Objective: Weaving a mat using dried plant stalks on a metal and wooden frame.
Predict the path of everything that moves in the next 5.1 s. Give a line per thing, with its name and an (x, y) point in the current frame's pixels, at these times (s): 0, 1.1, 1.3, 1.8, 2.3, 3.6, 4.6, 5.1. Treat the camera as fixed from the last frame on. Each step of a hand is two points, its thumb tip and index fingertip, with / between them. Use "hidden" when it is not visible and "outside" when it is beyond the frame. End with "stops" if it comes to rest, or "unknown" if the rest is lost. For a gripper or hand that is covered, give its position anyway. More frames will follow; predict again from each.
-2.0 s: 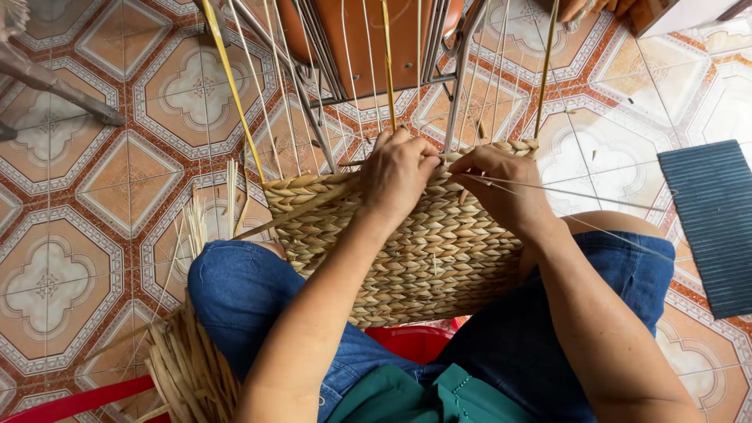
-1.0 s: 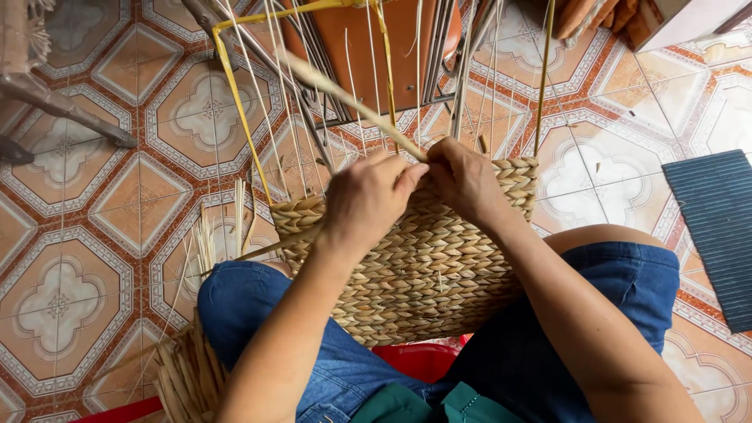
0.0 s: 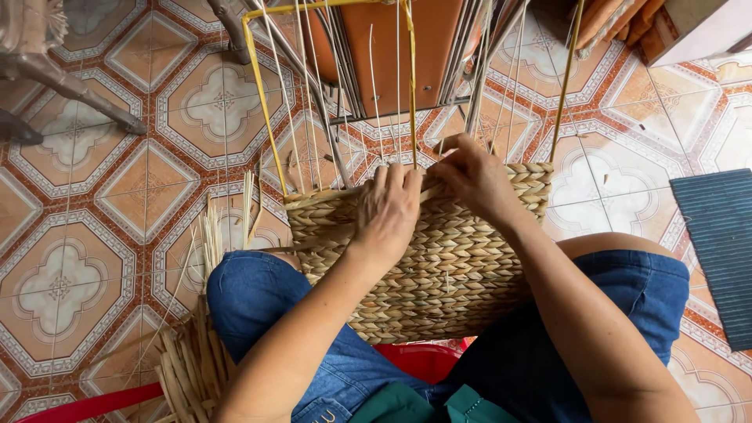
woven mat on yellow metal frame: (421, 247) (411, 253) (410, 256) (409, 250) (410, 250) (400, 254) (409, 247) (403, 255)
long dried plant stalk: (300, 247) (320, 153) (317, 157) (465, 59) (302, 113) (237, 238) (269, 246) (243, 209)
short dried plant stalk: (341, 193) (328, 175) (320, 181) (326, 190) hidden hidden hidden hidden
left hand: (408, 191)/(412, 173) (403, 172)/(403, 167) (402, 152)/(406, 139) (389, 155)/(396, 154) (317, 178)/(308, 169) (366, 175)/(352, 171) (395, 210)/(377, 170) (366, 190)/(355, 174)
right hand: (436, 165)/(443, 157) (427, 168)/(439, 155) (421, 161)/(434, 154) (419, 164)/(419, 152) (426, 170)/(425, 154) (395, 184)/(395, 171) (403, 168)/(402, 167) (384, 185)/(383, 171)

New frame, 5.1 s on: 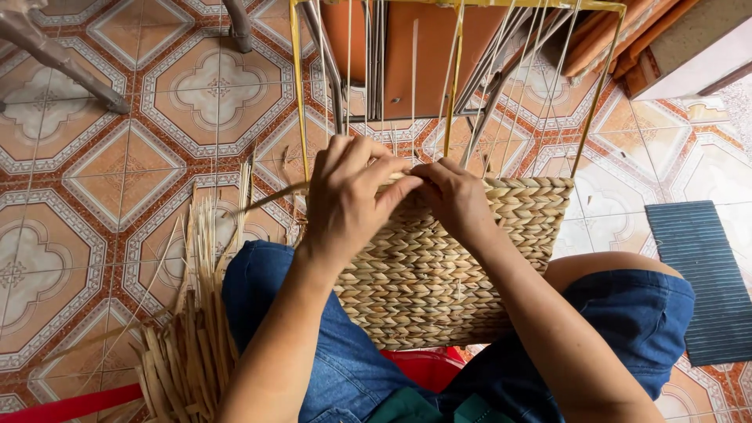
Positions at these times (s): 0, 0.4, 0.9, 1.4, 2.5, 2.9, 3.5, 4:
long dried plant stalk: (276, 195) (317, 138) (219, 174) (283, 198) (288, 274) (293, 275) (313, 259) (315, 261)
left hand: (413, 185)/(403, 168) (420, 148)/(419, 142) (405, 185)/(401, 154) (384, 194)/(394, 180) (372, 174)/(361, 166) (345, 187)/(338, 181) (181, 273)/(186, 276) (213, 282)/(207, 290)
right hand: (416, 183)/(416, 170) (432, 171)/(437, 166) (414, 173)/(413, 172) (424, 169)/(423, 159) (408, 174)/(400, 168) (406, 173)/(411, 173) (403, 175)/(407, 175) (403, 177)/(406, 178)

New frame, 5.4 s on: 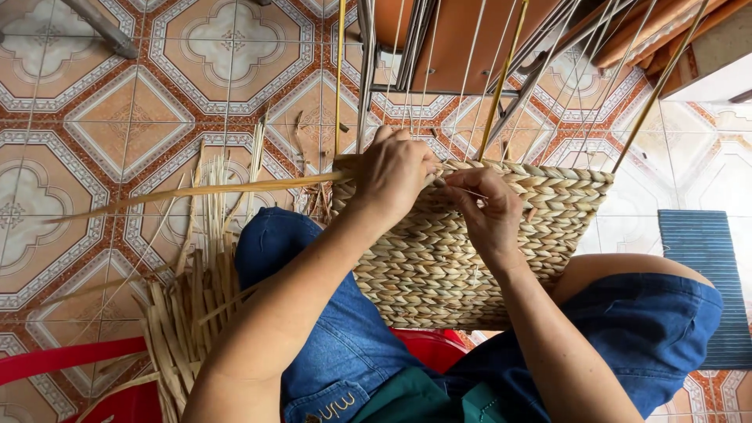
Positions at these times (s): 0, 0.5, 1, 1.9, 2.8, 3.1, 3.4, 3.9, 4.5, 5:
long dried plant stalk: (241, 297) (266, 281) (238, 207) (282, 142) (261, 163) (258, 186) (256, 210) (240, 175) (377, 56) (255, 136)
tapered brown dried stalk: (223, 189) (255, 198) (274, 56) (257, 209) (339, 46) (405, 48) (254, 170) (259, 180) (239, 188) (247, 200)
left hand: (435, 171)/(427, 165) (409, 204)/(412, 159) (426, 150)/(406, 146) (356, 148)/(350, 144) (389, 150)/(381, 160) (405, 142)/(402, 147) (388, 164)/(389, 132) (361, 171)/(370, 157) (382, 140)/(383, 138) (359, 145)/(354, 137)
right hand: (449, 188)/(454, 185) (435, 141)/(440, 141) (416, 158)/(421, 149) (418, 156)/(423, 153) (406, 157)/(413, 149) (418, 150)/(418, 147) (403, 160)/(396, 153) (414, 145)/(412, 141) (394, 155)/(396, 145) (384, 151)/(379, 146)

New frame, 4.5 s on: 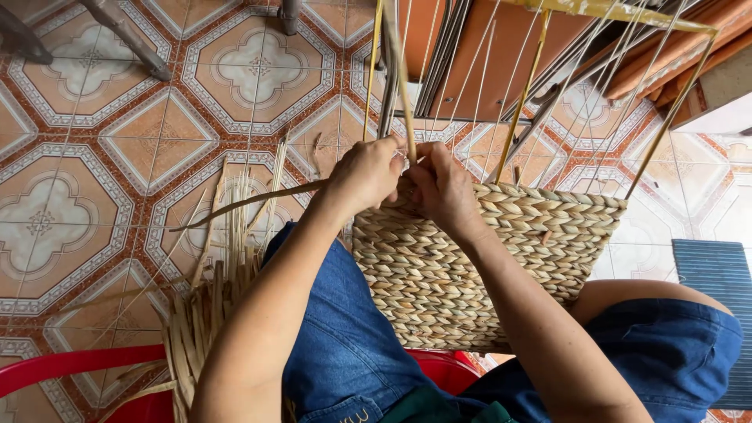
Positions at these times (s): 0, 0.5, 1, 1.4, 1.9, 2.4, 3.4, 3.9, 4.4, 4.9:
long dried plant stalk: (402, 76) (282, 149) (326, 177) (303, 176) stops
tapered brown dried stalk: (264, 197) (271, 209) (327, 198) (306, 200) stops
long golden dried stalk: hidden hidden hidden hidden hidden (208, 340) (391, 240) (280, 305) (285, 297) (448, 164)
left hand: (403, 156)/(404, 154) (381, 159)/(376, 152) (276, 165)/(273, 151) (183, 273)/(188, 274) (230, 303)/(218, 310) (193, 291)/(193, 272) (413, 244)/(409, 240) (452, 220)/(444, 214) (434, 184)/(427, 178) (432, 175)/(425, 173)
right hand: (414, 169)/(416, 160) (404, 166)/(399, 160) (408, 169)/(406, 148) (441, 194)/(433, 195) (451, 219)/(445, 219) (455, 223)/(447, 220) (443, 235)/(434, 227) (520, 205)/(502, 204) (570, 217)/(561, 207) (511, 243)/(509, 233)

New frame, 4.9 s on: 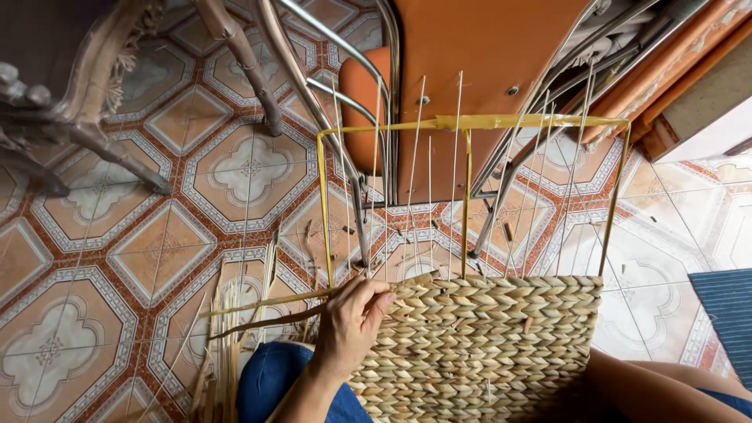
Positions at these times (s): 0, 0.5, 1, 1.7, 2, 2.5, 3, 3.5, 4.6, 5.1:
long dried plant stalk: (268, 302) (268, 302) (268, 302) (268, 302) (268, 302) (268, 302) (268, 302) (268, 302) hidden (247, 287)
tapered brown dried stalk: (276, 321) (276, 321) (276, 321) (276, 321) (276, 321) (276, 321) (276, 321) (276, 321) (276, 321) (239, 323)
long golden dried stalk: (405, 282) (399, 279) (285, 415) outside (280, 422) (301, 407) (323, 393) (321, 395) hidden (245, 349)
black-handled scissors: hidden hidden hidden (506, 372) (495, 358) (675, 264) hidden hidden hidden hidden
left hand: (391, 295)/(385, 293) (389, 293)/(385, 295) (390, 302)/(385, 300) (448, 319)/(444, 310) (452, 324)/(445, 315) (430, 310)/(421, 309) (432, 309)/(425, 305) (430, 309)/(422, 306) outside (355, 272)/(354, 267)
right hand: (505, 313)/(502, 301) (504, 305)/(503, 292) (566, 284)/(564, 267) (487, 408)/(503, 345) (480, 396)/(495, 343) (665, 245)/(661, 248) (537, 334)/(539, 315) (524, 313)/(524, 299) (608, 248)/(605, 236) (398, 273)/(392, 257)

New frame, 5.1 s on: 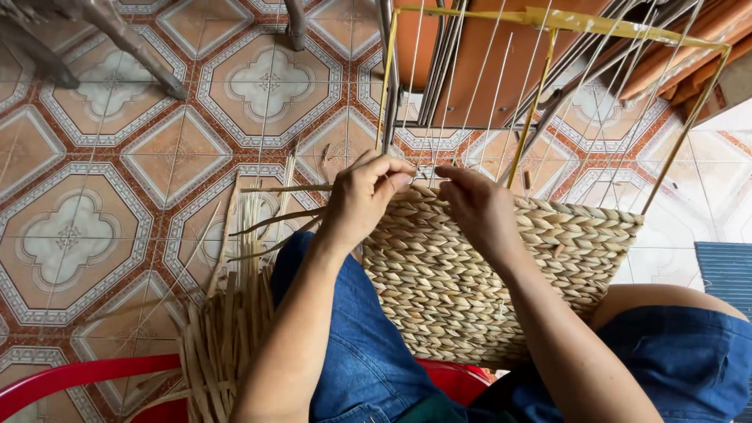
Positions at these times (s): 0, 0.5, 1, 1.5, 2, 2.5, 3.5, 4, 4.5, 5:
long dried plant stalk: (288, 188) (289, 178) (296, 174) (304, 180) (286, 184) hidden hidden hidden hidden hidden
tapered brown dried stalk: (282, 217) (281, 220) (284, 226) (281, 236) (275, 212) (319, 156) (279, 184) (333, 180) (272, 206) (273, 226)
long golden dried stalk: (294, 235) (292, 205) (260, 193) (252, 218) (243, 248) (280, 128) (379, 194) (198, 209) (387, 78) (376, 92)
left hand: (406, 176)/(406, 171) (405, 183)/(401, 177) (414, 192)/(409, 187) (389, 211)/(400, 174) (385, 193)/(380, 184) (397, 157)/(398, 166) (389, 212)/(365, 176) (338, 196)/(329, 189) (366, 144)/(377, 144) (356, 155)/(362, 155)
right hand: (445, 186)/(440, 171) (434, 191)/(437, 191) (430, 213)/(435, 210) (418, 170)/(424, 171) (394, 203)/(396, 190) (411, 177)/(416, 167) (402, 171)/(401, 166) (374, 193)/(375, 176) (393, 153)/(403, 150) (382, 165)/(387, 173)

